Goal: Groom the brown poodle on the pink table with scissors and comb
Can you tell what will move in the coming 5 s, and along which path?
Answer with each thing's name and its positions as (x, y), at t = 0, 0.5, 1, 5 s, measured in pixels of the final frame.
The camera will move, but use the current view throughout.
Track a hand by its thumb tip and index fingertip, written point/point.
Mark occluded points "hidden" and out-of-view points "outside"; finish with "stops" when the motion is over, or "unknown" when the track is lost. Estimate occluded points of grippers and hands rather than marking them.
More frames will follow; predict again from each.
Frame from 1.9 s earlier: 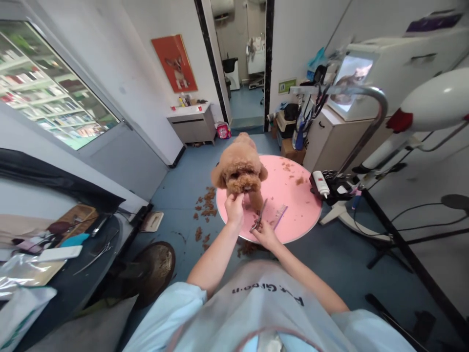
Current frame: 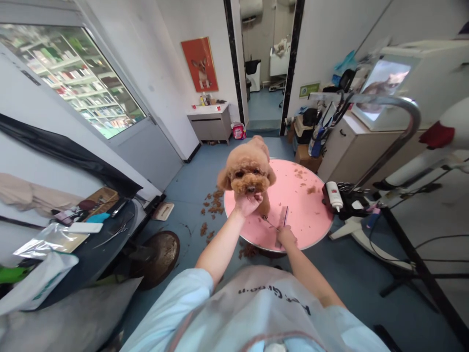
silver grooming scissors: (273, 226) (273, 233) (312, 183) (281, 227)
purple metal comb: (284, 221) (254, 200) (277, 202) (287, 230)
right hand: (278, 232)/(283, 231) (275, 215)/(271, 214) (294, 203)/(289, 207) (289, 235)/(290, 234)

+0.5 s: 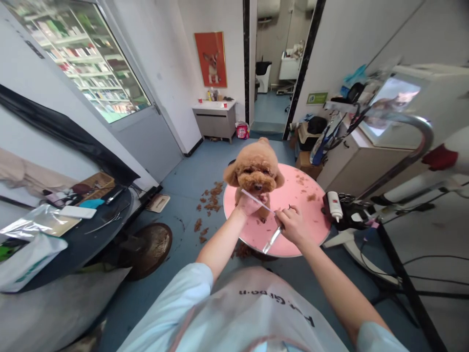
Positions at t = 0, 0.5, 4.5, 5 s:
silver grooming scissors: (275, 237) (321, 192) (279, 231) (288, 223)
purple metal comb: (260, 202) (284, 207) (286, 235) (268, 201)
right hand: (279, 219)/(274, 218) (301, 210)/(294, 213) (287, 239)/(288, 238) (285, 202)/(280, 201)

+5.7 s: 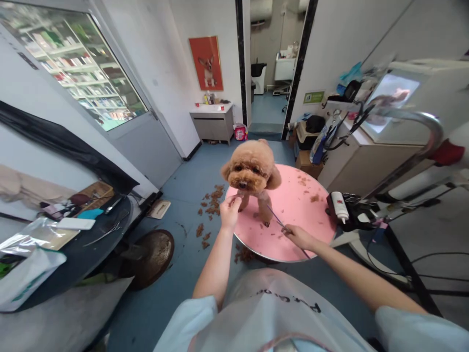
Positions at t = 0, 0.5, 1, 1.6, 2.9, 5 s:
silver grooming scissors: (295, 242) (282, 231) (256, 213) (259, 194) hidden (250, 215)
purple metal comb: (278, 220) (286, 236) (302, 239) stops
brown poodle: (251, 172) (254, 174) (265, 172) (269, 170) (258, 174) hidden
left hand: (240, 195)/(242, 196) (246, 193)/(246, 198) (251, 186)/(251, 190) (255, 184)/(252, 188) (251, 204)/(251, 205) unknown
right hand: (285, 234)/(281, 235) (284, 240)/(283, 241) (251, 213)/(252, 207) (256, 194)/(259, 193) unknown

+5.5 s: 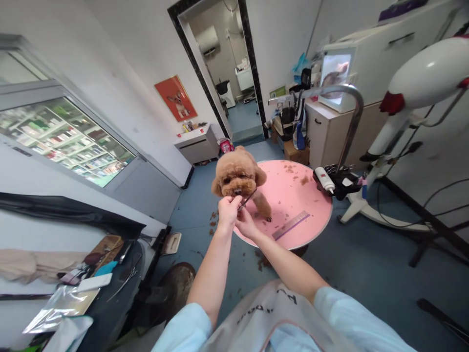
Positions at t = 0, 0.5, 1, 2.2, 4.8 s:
silver grooming scissors: (247, 200) (245, 200) (250, 203) (253, 207) (277, 244)
right hand: (227, 219)/(231, 206) (232, 220)/(234, 208) (240, 222)/(243, 212) (247, 217)/(247, 211) (290, 269)/(281, 258)

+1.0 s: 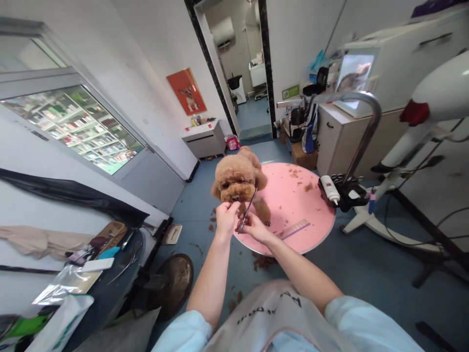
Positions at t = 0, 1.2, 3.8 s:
silver grooming scissors: (248, 208) (249, 214) (271, 254)
right hand: (236, 228)/(240, 217) (242, 225)/(244, 218) (281, 283)/(274, 269)

